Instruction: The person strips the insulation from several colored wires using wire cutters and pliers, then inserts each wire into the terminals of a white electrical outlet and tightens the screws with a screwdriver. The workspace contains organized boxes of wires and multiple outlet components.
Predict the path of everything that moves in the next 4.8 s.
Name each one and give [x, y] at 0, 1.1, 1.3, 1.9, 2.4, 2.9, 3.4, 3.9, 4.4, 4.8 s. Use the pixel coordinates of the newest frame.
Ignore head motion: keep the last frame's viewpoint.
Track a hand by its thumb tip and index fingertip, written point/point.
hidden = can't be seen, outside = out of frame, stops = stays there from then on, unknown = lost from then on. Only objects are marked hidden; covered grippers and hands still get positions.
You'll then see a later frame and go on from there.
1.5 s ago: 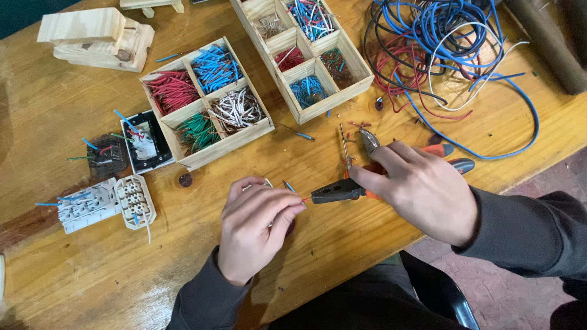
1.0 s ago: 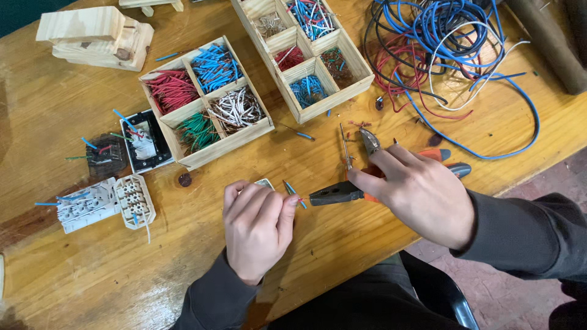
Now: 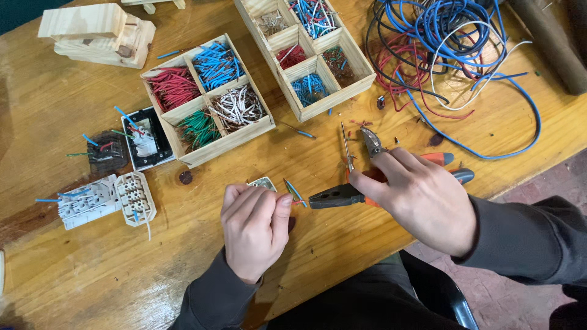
orange and grey combination pliers: [365, 192] [365, 191] [364, 191] [364, 188] [367, 190] [365, 194] [365, 196] [365, 196] [363, 187] [354, 199]
short red wire: [297, 202] [294, 196] [294, 196] [290, 194] [294, 190] [296, 197] [298, 204] [297, 205] [262, 176] [284, 183]
left hand: [287, 194]/[280, 214] [279, 191]/[280, 195] [279, 193]/[279, 196] [276, 190]/[276, 194] [282, 189]/[284, 189] [284, 195]/[282, 195] [292, 201]/[280, 218] [285, 198]/[276, 210] [266, 183]/[274, 189] [277, 188]/[277, 185]
right hand: [377, 185]/[355, 175] [371, 190]/[365, 176] [376, 186]/[362, 174] [376, 185]/[354, 168] [386, 192]/[354, 176] [387, 196]/[352, 181] [386, 191]/[355, 183] [386, 192]/[354, 183] [380, 200]/[356, 181] [352, 219]/[356, 210]

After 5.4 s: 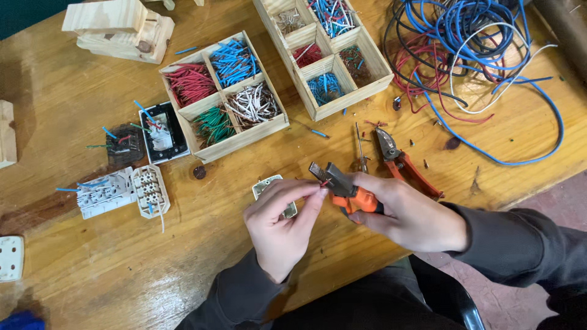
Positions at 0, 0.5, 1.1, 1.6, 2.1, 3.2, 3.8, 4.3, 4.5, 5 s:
orange and grey combination pliers: [356, 196] [356, 191] [352, 192] [402, 152] [423, 141] [423, 136] stops
short red wire: [325, 183] [331, 178] [334, 173] [318, 169] [312, 179] [304, 184] [284, 184] [298, 176] [306, 168] [281, 208]
left hand: [324, 189]/[320, 190] [328, 180]/[329, 183] [330, 177]/[330, 178] [312, 163]/[315, 171] [308, 167]/[318, 175] [300, 197]/[298, 192] [287, 227]/[261, 176] [270, 235]/[236, 170] [236, 239]/[218, 203] [256, 230]/[243, 197]
right hand: [351, 218]/[330, 192] [350, 204]/[334, 173] [350, 210]/[353, 202] [390, 176]/[374, 157] [436, 179]/[390, 143] [309, 196]/[294, 185] [298, 183]/[289, 184] [307, 172]/[301, 169] [313, 169]/[310, 169] [300, 199]/[283, 206]

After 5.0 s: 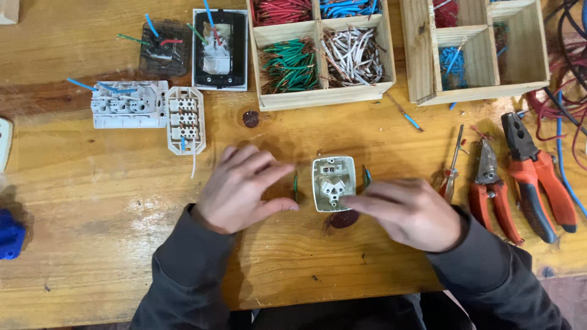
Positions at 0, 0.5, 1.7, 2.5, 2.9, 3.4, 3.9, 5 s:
short red wire: [341, 201] [337, 202] hidden hidden [351, 229] stops
white electrical outlet box: [334, 183] [334, 182] [356, 174] [337, 198] stops
left hand: [295, 210]/[291, 167] [178, 102]/[168, 76] [308, 174]/[305, 172] [309, 190]/[307, 164] [354, 238]/[350, 220] [344, 231]/[341, 226] [341, 231]/[340, 227] [344, 233]/[350, 224]
right hand: [370, 199]/[346, 200] [354, 211]/[345, 207] [374, 207]/[362, 205] [366, 216]/[348, 217] [356, 238]/[354, 225] [353, 236]/[346, 227] [359, 234]/[349, 227] [368, 253]/[373, 220]

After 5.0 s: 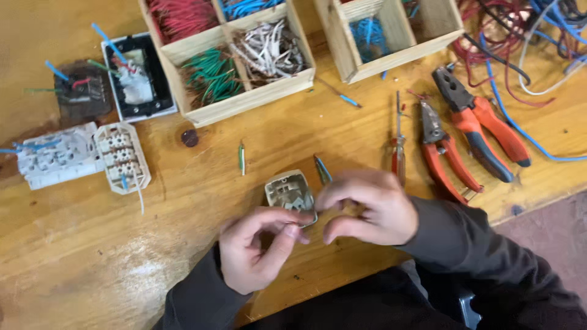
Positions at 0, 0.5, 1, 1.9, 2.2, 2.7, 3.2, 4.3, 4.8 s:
orange-handled cutting shears: [437, 142] [435, 148] [451, 209] [411, 224] [407, 220] [402, 213] [401, 210] [402, 200] [395, 196]
short red wire: [301, 225] [376, 191] [405, 193] [391, 199] [391, 190] [390, 183] [387, 181] [378, 189] [373, 181]
left hand: [296, 229]/[301, 218] [378, 192]/[377, 191] [405, 198]/[409, 192] [397, 197]/[398, 195] [388, 191]/[392, 191] [387, 184]/[388, 186] [381, 183]/[384, 184] [380, 193]/[379, 191] [374, 186]/[373, 184]
right hand: [324, 242]/[323, 208] [431, 181]/[455, 148] [440, 231]/[432, 192] [406, 225]/[401, 197] [401, 224]/[396, 194] [400, 221]/[392, 191] [395, 220]/[389, 190] [391, 207]/[402, 180] [388, 203]/[397, 177]

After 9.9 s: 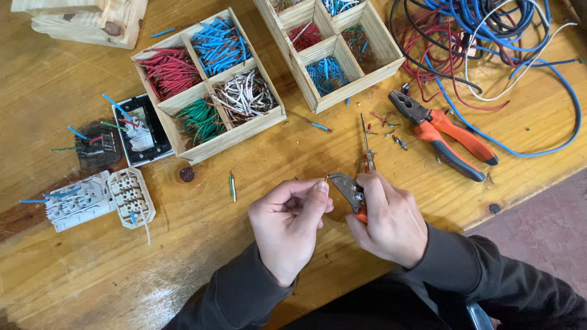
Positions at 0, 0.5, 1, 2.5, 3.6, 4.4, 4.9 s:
orange-handled cutting shears: [359, 196] [361, 196] [382, 152] [395, 155] stops
short red wire: [326, 180] [328, 180] [335, 189] [353, 203] [356, 204] [348, 207] [346, 206]
left hand: [324, 187]/[326, 187] [326, 188]/[327, 188] [329, 196]/[333, 190] [346, 205]/[346, 212] [348, 208]/[351, 200] [341, 202]/[342, 222] [338, 200]/[341, 224]
right hand: [357, 208]/[360, 183] [360, 209]/[362, 183] [369, 161]/[385, 125] [364, 210]/[358, 206] [367, 204]/[359, 202] [359, 209]/[352, 203] [364, 204]/[356, 200]

